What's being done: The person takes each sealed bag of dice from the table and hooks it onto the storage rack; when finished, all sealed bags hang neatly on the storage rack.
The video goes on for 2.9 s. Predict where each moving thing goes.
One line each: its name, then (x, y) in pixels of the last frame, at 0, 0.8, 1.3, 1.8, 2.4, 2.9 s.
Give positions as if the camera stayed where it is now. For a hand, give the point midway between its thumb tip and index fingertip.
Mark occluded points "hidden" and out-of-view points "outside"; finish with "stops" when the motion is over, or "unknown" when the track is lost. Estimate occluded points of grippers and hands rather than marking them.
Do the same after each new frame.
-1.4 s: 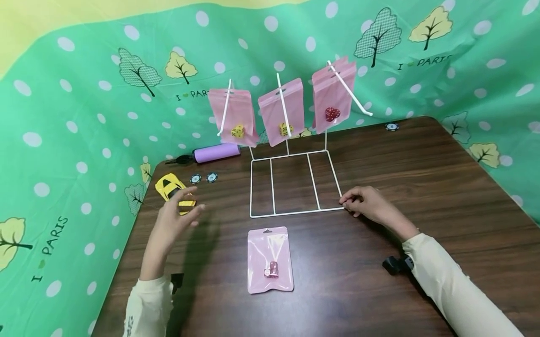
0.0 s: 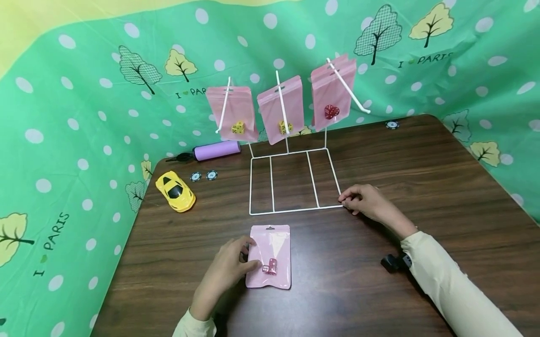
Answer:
pink sealed bag with red dice: (270, 256) (273, 261) (269, 260) (251, 230) (271, 193) (283, 173)
left hand: (265, 257) (264, 265) (262, 262) (245, 233) (259, 204) (273, 182)

